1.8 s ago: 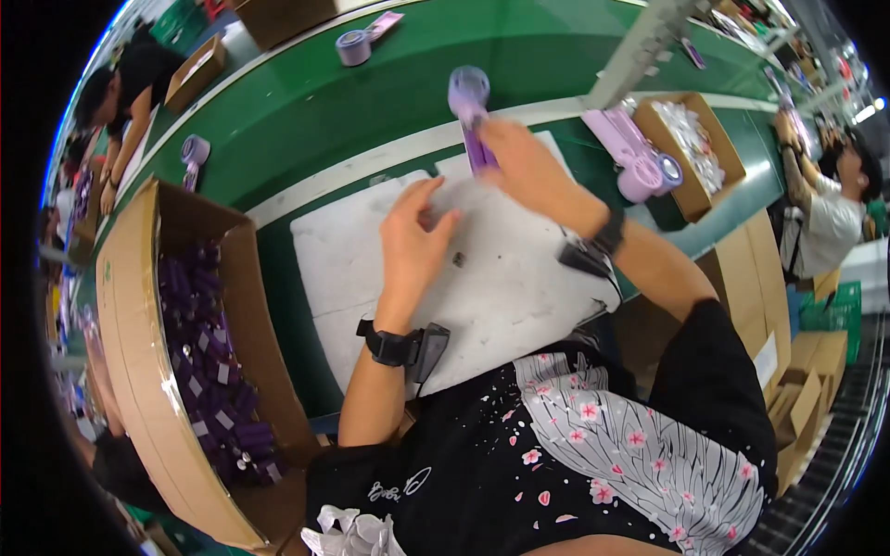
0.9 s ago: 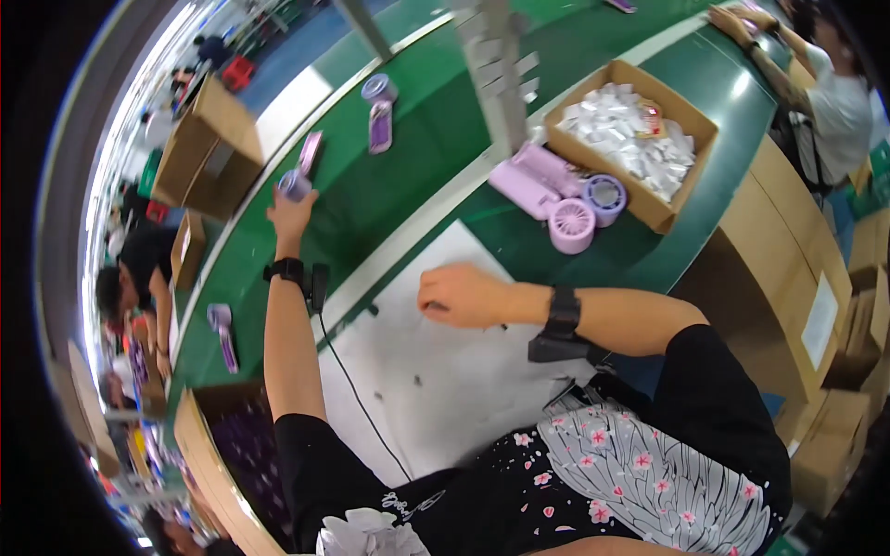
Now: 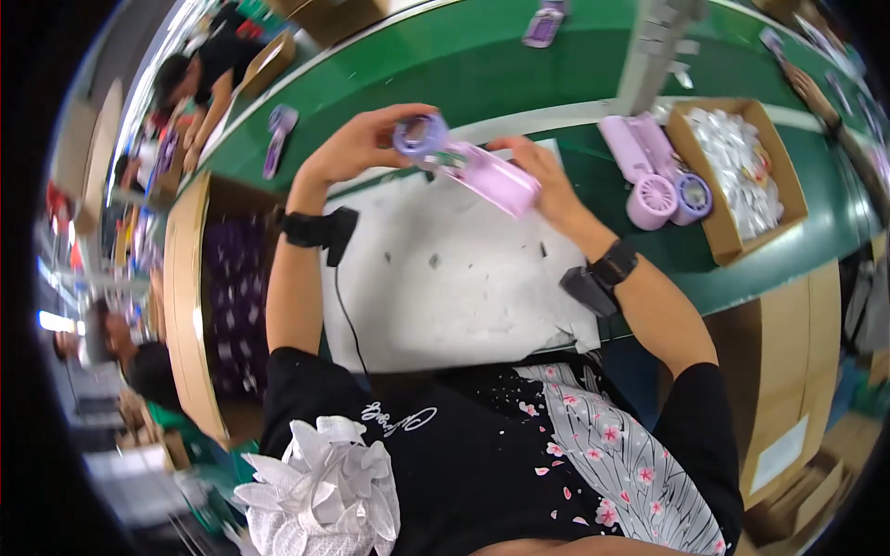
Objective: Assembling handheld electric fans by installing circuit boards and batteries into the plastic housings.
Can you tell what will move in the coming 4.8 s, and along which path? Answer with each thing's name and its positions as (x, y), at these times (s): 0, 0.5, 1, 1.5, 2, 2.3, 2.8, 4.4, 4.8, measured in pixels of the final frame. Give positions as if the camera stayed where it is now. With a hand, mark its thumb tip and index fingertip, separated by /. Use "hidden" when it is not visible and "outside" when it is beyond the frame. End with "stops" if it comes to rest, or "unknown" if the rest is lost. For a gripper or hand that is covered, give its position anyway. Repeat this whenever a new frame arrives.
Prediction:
lilac handheld fan with open handle: (463, 161) (495, 220) (484, 212) (485, 240) (485, 240) (485, 240) (485, 240) (489, 213) (490, 216)
purple battery pack with wires: hidden hidden hidden hidden (464, 212) (477, 207) (509, 218) (539, 220) (536, 226)
white adhesive backing paper: hidden hidden hidden hidden (455, 213) (468, 209) (511, 228) hidden hidden
left hand: (407, 169)/(434, 116) (372, 200)/(356, 166) (273, 256)/(263, 248) (237, 253)/(241, 251) (426, 212)/(446, 182) (445, 209)/(458, 186) (481, 243)/(489, 220) (488, 239)/(482, 229) (487, 247)/(482, 237)
right hand: (498, 155)/(492, 144) (502, 205)/(505, 156) (513, 206)/(515, 151) (519, 196)/(522, 153) (493, 233)/(487, 192) (512, 217)/(505, 192) (553, 165)/(529, 174) (509, 217)/(511, 206) (507, 224)/(513, 215)

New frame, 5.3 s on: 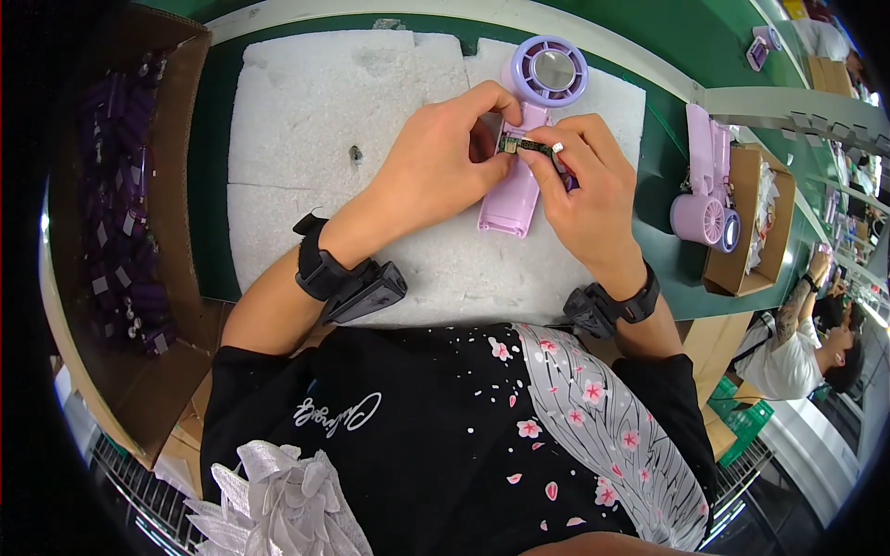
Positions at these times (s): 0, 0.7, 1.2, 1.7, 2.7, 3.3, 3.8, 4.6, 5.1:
purple battery pack with wires: (569, 179) (585, 175) (586, 176) (591, 155) (565, 183) (579, 197) (559, 191) (570, 191) (573, 192)
left hand: (502, 158)/(508, 125) (506, 157)/(514, 122) (506, 157)/(514, 124) (516, 142)/(539, 129) (525, 150)/(541, 123) (525, 150)/(538, 130) (525, 144)/(533, 125) (510, 161)/(537, 128) (502, 158)/(539, 126)
right hand: (529, 153)/(535, 137) (536, 143)/(549, 128) (536, 146)/(548, 132) (547, 144)/(564, 135) (539, 162)/(548, 155) (553, 151)/(556, 148) (545, 150)/(547, 150) (536, 176)/(539, 169) (537, 175)/(540, 171)

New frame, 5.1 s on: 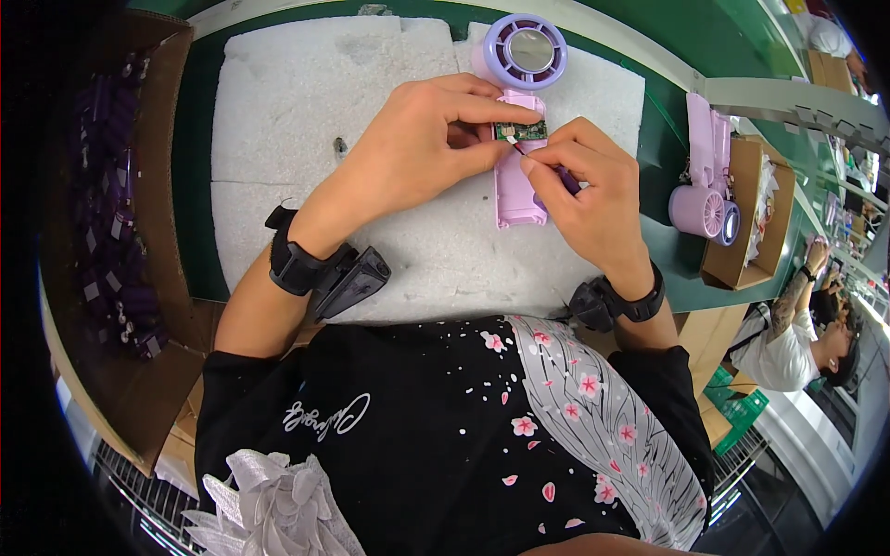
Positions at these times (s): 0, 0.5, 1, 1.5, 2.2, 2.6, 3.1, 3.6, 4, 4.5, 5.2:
lilac handheld fan with open handle: (521, 117) (522, 117) (524, 116) (523, 117) (524, 122) (519, 127) (517, 112) (508, 106) (495, 116) (490, 103) (473, 87)
purple battery pack with wires: (567, 181) (550, 202) (559, 219) (570, 181) (560, 179) (558, 186) (564, 170) (568, 157) (548, 161) (545, 149) (537, 140)
white adhesive backing paper: hidden hidden hidden hidden hidden hidden hidden (580, 158) (561, 157) (557, 143) (544, 137)
left hand: (494, 147)/(532, 113) (487, 145)/(530, 112) (491, 145)/(532, 111) (492, 148)/(531, 114) (495, 151)/(530, 126) (490, 155)/(522, 134) (485, 142)/(523, 116) (485, 139)/(519, 108) (473, 145)/(499, 116) (467, 129)/(495, 102) (453, 113)/(482, 84)
right hand: (530, 164)/(534, 160) (526, 170)/(526, 163) (527, 168)/(529, 164) (530, 161)/(536, 148) (534, 152)/(538, 113) (527, 160)/(526, 118) (541, 183)/(547, 129) (578, 185)/(587, 169) (550, 186)/(560, 181) (556, 162)/(559, 157) (626, 98)/(635, 99)

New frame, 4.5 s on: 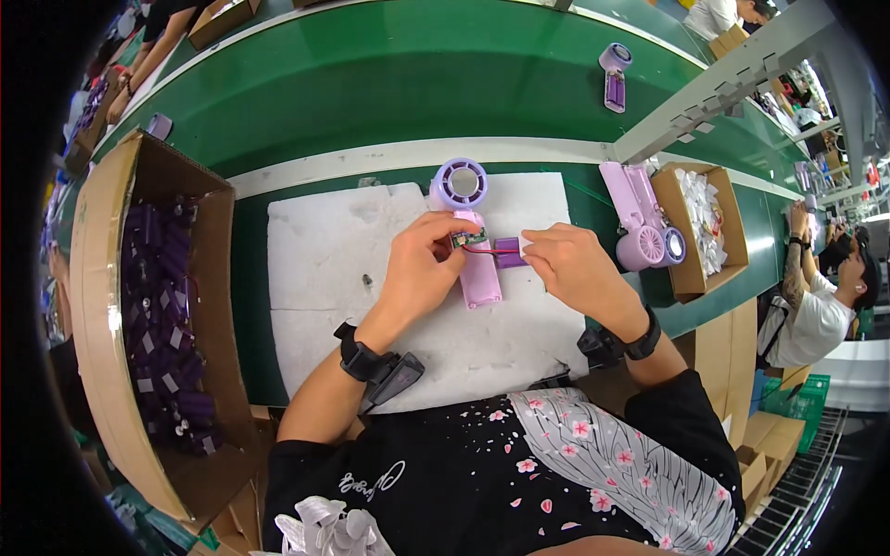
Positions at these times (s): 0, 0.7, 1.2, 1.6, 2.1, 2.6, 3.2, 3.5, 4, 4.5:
purple battery pack with wires: (519, 252) (511, 248) (513, 248) (516, 247) (525, 278) (523, 268) (485, 275) stops
white adhesive backing paper: (526, 245) (516, 244) (521, 243) (599, 117) stops
left hand: (459, 253)/(474, 227) (446, 243)/(461, 216) (447, 243)/(462, 215) (448, 243)/(464, 213) (453, 246)/(467, 217) (465, 249)/(473, 221) (464, 242)/(477, 220) (468, 246)/(483, 220) (463, 243)/(473, 220) (480, 269)/(481, 223)
right hand: (530, 259)/(532, 255) (562, 190)/(571, 188) (529, 242)/(532, 239) (518, 229)/(517, 199) (521, 292)/(489, 249) (543, 309)/(497, 235) (498, 306)/(483, 253) (503, 308)/(489, 262) (499, 302)/(501, 270) (485, 281)/(491, 252)

